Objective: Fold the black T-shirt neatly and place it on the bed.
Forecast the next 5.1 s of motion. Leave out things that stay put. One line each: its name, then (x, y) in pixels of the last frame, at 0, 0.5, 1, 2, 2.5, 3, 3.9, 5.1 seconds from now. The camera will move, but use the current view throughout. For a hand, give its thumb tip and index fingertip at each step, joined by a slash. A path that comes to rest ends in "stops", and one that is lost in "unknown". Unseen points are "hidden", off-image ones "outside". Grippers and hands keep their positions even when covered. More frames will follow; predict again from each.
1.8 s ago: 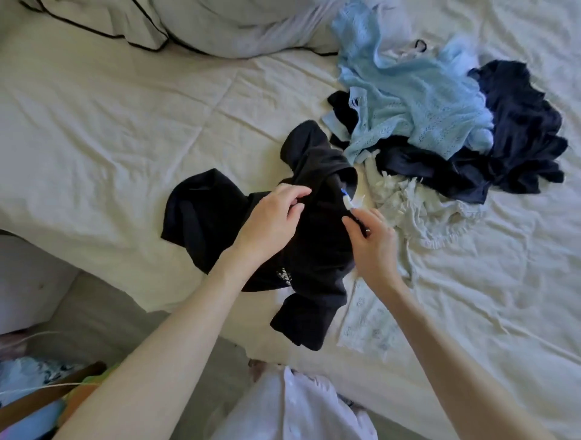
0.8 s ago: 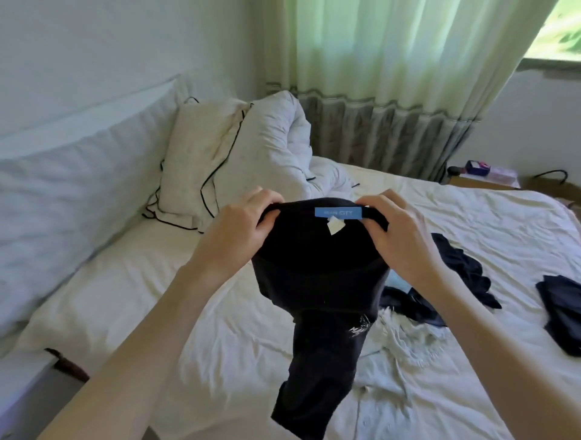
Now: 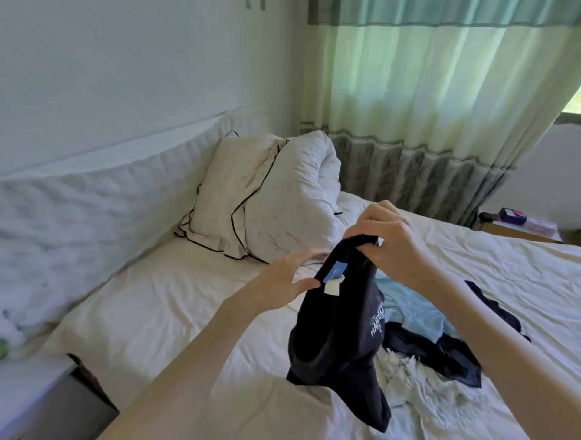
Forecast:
black T-shirt with butterfly print: (340, 331) (333, 312) (304, 303) (299, 402) outside outside (268, 379) (255, 371)
left hand: (320, 281)/(334, 253) (282, 259)/(282, 258) (249, 219)/(259, 215) (216, 358)/(224, 362) outside (163, 373)/(142, 368) (235, 309)/(233, 300) (197, 331)/(198, 335)
right hand: (363, 241)/(343, 237) (375, 224)/(372, 218) (371, 233)/(383, 228) (378, 308)/(375, 301) outside (403, 349)/(399, 341) (298, 303)/(300, 296) (245, 304)/(247, 311)

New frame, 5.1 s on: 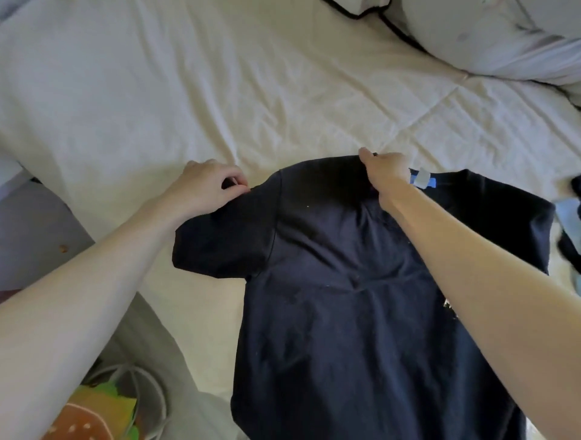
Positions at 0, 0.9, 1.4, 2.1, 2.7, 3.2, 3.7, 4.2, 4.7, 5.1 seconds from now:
black T-shirt with butterfly print: (363, 304) (367, 289) (355, 298) (375, 307) (367, 304) (425, 320) (401, 316) (392, 312) (412, 315) (424, 318)
left hand: (247, 185)/(249, 191) (192, 236)/(200, 252) (186, 250)/(191, 248) (293, 301)/(297, 265) (470, 333)/(461, 283) (459, 327)/(449, 277) (455, 326)/(448, 276) (453, 325)/(448, 277) (456, 326)/(448, 277) (503, 320)/(503, 278)
right hand: (360, 150)/(361, 168) (239, 282)/(250, 245) (229, 263)/(219, 236) (331, 307)/(336, 273) (555, 291)/(547, 305) outside outside outside outside outside/(577, 330)

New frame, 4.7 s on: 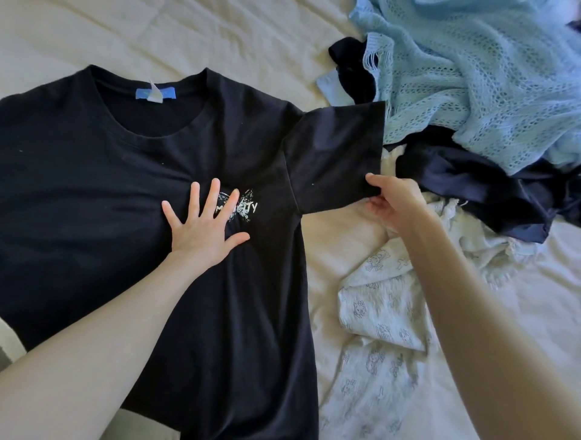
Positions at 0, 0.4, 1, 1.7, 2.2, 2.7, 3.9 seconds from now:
black T-shirt with butterfly print: (172, 231) (177, 230) (198, 237) (198, 236) (188, 232) (176, 234) (179, 238)
left hand: (250, 230)/(235, 186) (268, 209)/(265, 169) (229, 94)/(255, 119) (289, 103)/(284, 113) (247, 152)/(233, 160) (242, 118)/(240, 122) (244, 168)/(247, 136)
right hand: (364, 176)/(367, 181) (352, 191)/(354, 197) (295, 190)/(300, 186) (294, 196)/(284, 217) (266, 216)/(270, 225) (279, 209)/(266, 219) (277, 216)/(277, 216)

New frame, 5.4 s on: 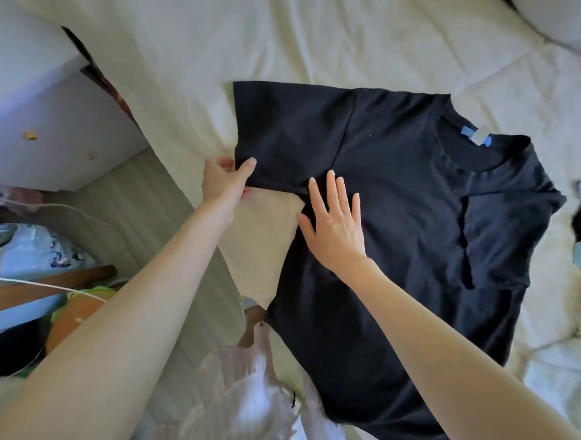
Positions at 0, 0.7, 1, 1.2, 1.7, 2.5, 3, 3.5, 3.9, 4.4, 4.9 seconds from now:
black T-shirt with butterfly print: (409, 245) (413, 268) (409, 264) (398, 257) (390, 245) (396, 253) (388, 286) (385, 289) (384, 307) (391, 309) (392, 313)
left hand: (252, 158)/(240, 162) (388, 229)/(389, 216) (330, 190)/(317, 174) (333, 193)/(321, 186) (322, 195)/(312, 202) (295, 332)/(294, 322) (242, 364)/(234, 393) (251, 407)/(251, 405) (226, 413)/(227, 432) (225, 430)/(232, 427) (199, 428)/(211, 403)
right hand: (301, 212)/(315, 177) (473, 199)/(450, 202) (414, 140)/(427, 131) (383, 98)/(393, 122) (368, 96)/(380, 93) (381, 362)/(389, 336) outside outside outside outside outside

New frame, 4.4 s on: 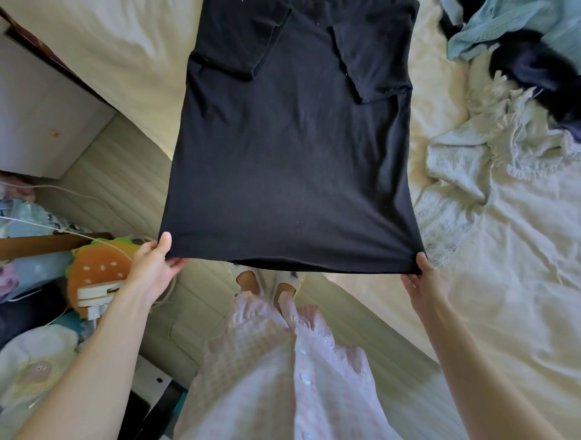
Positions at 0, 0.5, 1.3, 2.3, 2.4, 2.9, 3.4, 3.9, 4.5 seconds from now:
black T-shirt with butterfly print: (295, 136) (296, 138) (301, 87) (306, 52) (306, 49) (306, 49) (308, 42) (307, 36) (305, 49)
left hand: (171, 234)/(179, 237) (150, 236)/(165, 232) (131, 137)/(130, 136) unknown
right hand: (414, 254)/(412, 258) (414, 255)/(414, 258) (457, 186)/(451, 189) unknown

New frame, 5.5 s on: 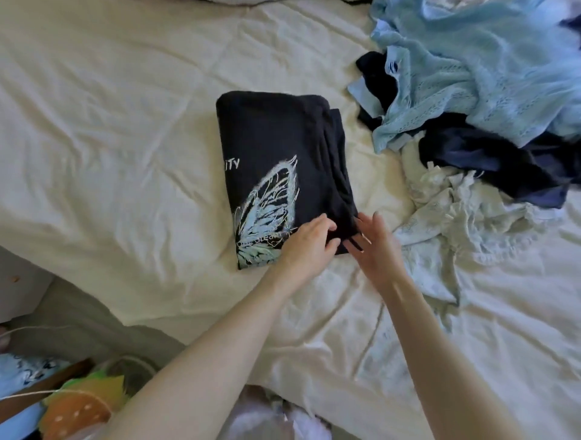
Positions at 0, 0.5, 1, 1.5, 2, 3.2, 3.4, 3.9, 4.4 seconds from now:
black T-shirt with butterfly print: (286, 174) (291, 177) (292, 179) (297, 272) (288, 230) (289, 223) (290, 224) (291, 310) outside
left hand: (334, 233)/(331, 221) (257, 268)/(260, 257) (241, 251)/(243, 253) (239, 361)/(238, 363) (214, 227)/(221, 236) (227, 223)/(231, 232) (233, 233)/(236, 230) (221, 310)/(226, 304) (296, 421)/(306, 418)
right hand: (373, 213)/(352, 215) (358, 225)/(358, 225) (349, 236)/(355, 239) (364, 351)/(366, 350) (356, 201)/(363, 207) (342, 207)/(342, 222) (341, 217)/(341, 223) (357, 308)/(352, 306) outside

